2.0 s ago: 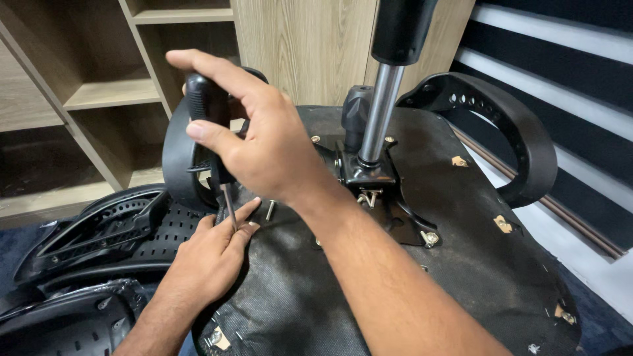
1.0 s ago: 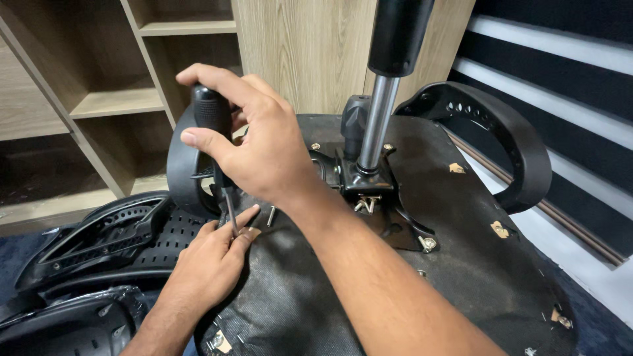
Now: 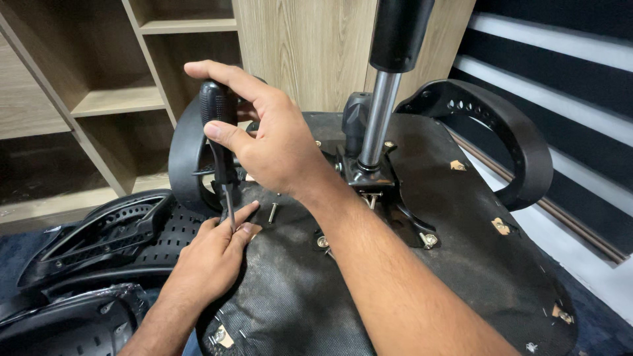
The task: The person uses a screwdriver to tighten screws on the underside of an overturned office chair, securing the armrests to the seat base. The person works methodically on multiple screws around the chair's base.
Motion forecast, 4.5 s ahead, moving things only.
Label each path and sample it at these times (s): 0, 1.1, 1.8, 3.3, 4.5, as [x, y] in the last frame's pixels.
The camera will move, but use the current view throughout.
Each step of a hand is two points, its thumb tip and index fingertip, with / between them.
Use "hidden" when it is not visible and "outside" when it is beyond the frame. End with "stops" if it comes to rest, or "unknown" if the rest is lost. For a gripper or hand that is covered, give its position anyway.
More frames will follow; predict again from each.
black-handled screwdriver: [222, 153] [228, 139] [195, 152] [217, 137] [274, 85]
left hand: [249, 228]/[254, 207] [252, 228]/[251, 204] [252, 228]/[251, 206] [247, 231]/[251, 207] [266, 224]/[243, 190]
right hand: [207, 133]/[188, 68] [192, 137]/[200, 59] [189, 169]/[136, 86] [197, 138]/[192, 63] [269, 67]/[283, 7]

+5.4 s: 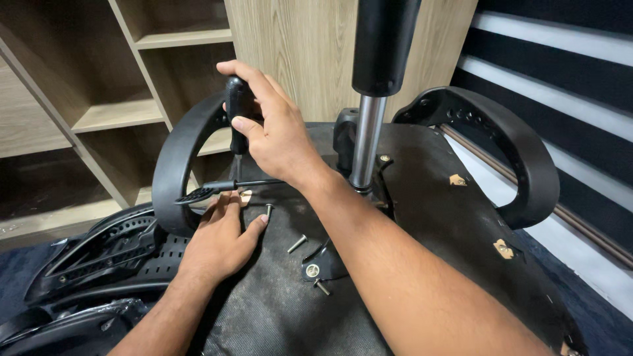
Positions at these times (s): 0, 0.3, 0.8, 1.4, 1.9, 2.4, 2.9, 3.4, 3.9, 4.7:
black-handled screwdriver: [238, 131] [226, 134] [236, 129] [235, 128] [223, 133] [217, 131] [221, 130] [227, 120] [229, 126] [223, 118]
left hand: [261, 219]/[230, 191] [261, 218]/[234, 192] [250, 210]/[237, 206] [246, 212]/[228, 203] [248, 211]/[230, 203] [248, 212]/[229, 212] [250, 210]/[234, 207] [256, 214]/[235, 201] [259, 213]/[244, 189] [261, 213]/[243, 189]
right hand: [237, 122]/[222, 67] [227, 126]/[198, 77] [223, 117]/[220, 65] [229, 118]/[216, 62] [218, 121]/[194, 70] [205, 120]/[183, 67] [207, 121]/[196, 67] [214, 113]/[210, 61] [210, 110]/[208, 59] [209, 108]/[205, 62]

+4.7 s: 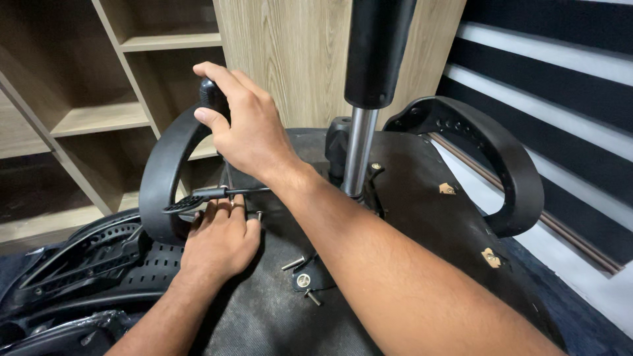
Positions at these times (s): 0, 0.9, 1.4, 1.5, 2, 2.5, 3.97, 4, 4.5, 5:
black-handled screwdriver: [215, 124] [219, 119] [223, 117] [221, 120] [220, 120] [221, 122] [225, 116] [225, 116] [220, 114] [217, 114]
right hand: [201, 113]/[197, 66] [201, 105]/[203, 58] [210, 90]/[215, 47] [208, 94]/[209, 48] [207, 98]/[207, 54] [206, 100]/[206, 56] [207, 108]/[214, 66] [206, 109]/[215, 67] [198, 109]/[208, 69] [207, 115]/[207, 58]

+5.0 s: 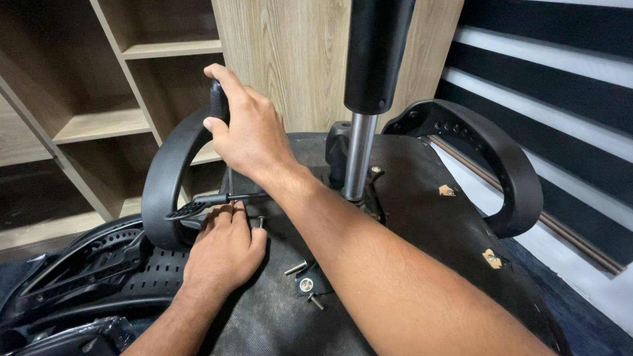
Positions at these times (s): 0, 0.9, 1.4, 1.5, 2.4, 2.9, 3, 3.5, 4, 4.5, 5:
black-handled screwdriver: [220, 121] [224, 133] [222, 136] [222, 135] [222, 130] [215, 120] [215, 120] [221, 133] [217, 133] stops
right hand: [209, 121]/[209, 66] [208, 112]/[208, 67] [206, 119]/[200, 74] [199, 115]/[199, 71] [204, 115]/[211, 76] [203, 113]/[203, 67] [203, 112]/[203, 65] [203, 111]/[199, 69] [191, 113]/[196, 77] [195, 113]/[189, 66] [196, 113]/[182, 71]

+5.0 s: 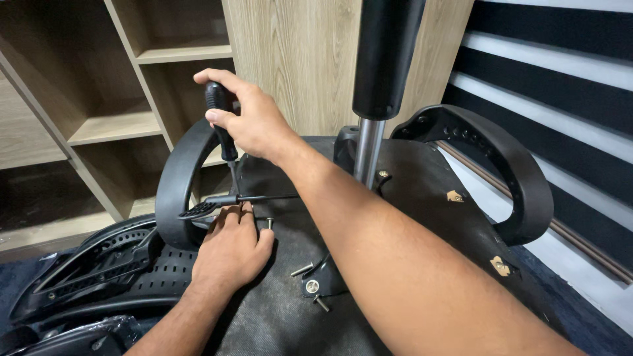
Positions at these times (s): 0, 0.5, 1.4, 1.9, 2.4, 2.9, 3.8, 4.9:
black-handled screwdriver: [225, 136] [217, 129] [221, 119] [229, 128] [228, 136] [230, 124] [238, 142] [232, 136]
right hand: [207, 118]/[195, 78] [196, 121]/[195, 83] [201, 119]/[209, 69] [211, 114]/[212, 77] [212, 120]/[205, 73] [222, 115]/[216, 67] [218, 125]/[229, 89] [211, 124]/[218, 88]

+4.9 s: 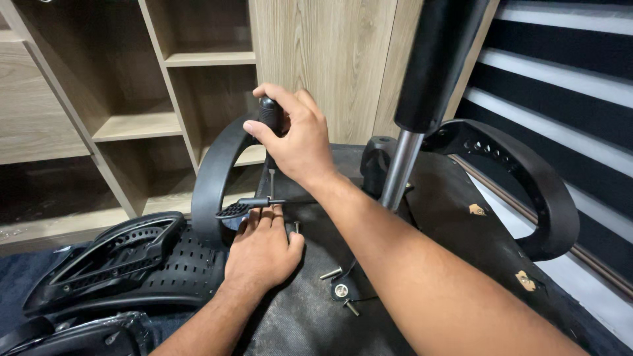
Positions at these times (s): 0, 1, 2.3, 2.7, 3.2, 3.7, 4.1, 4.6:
black-handled screwdriver: [270, 140] [279, 142] [297, 153] [362, 153] [585, 210] [587, 248] [525, 284] [499, 330]
black office chair seat with armrests and gas lift: [398, 249] [398, 249] [398, 249] [398, 249] [390, 256] [386, 249] [382, 242] [382, 253]
left hand: [293, 232]/[271, 205] [291, 231]/[271, 203] [290, 233]/[277, 209] [307, 270]/[297, 250] [355, 302]/[319, 244] [341, 288]/[319, 233] [323, 260]/[306, 218] [315, 241]/[281, 201]
right hand: [252, 128]/[261, 94] [260, 136]/[276, 97] [281, 133]/[302, 107] [350, 141]/[377, 99] [583, 189]/outside [553, 249]/[569, 230] [493, 293]/[517, 264] [467, 353]/[480, 306]

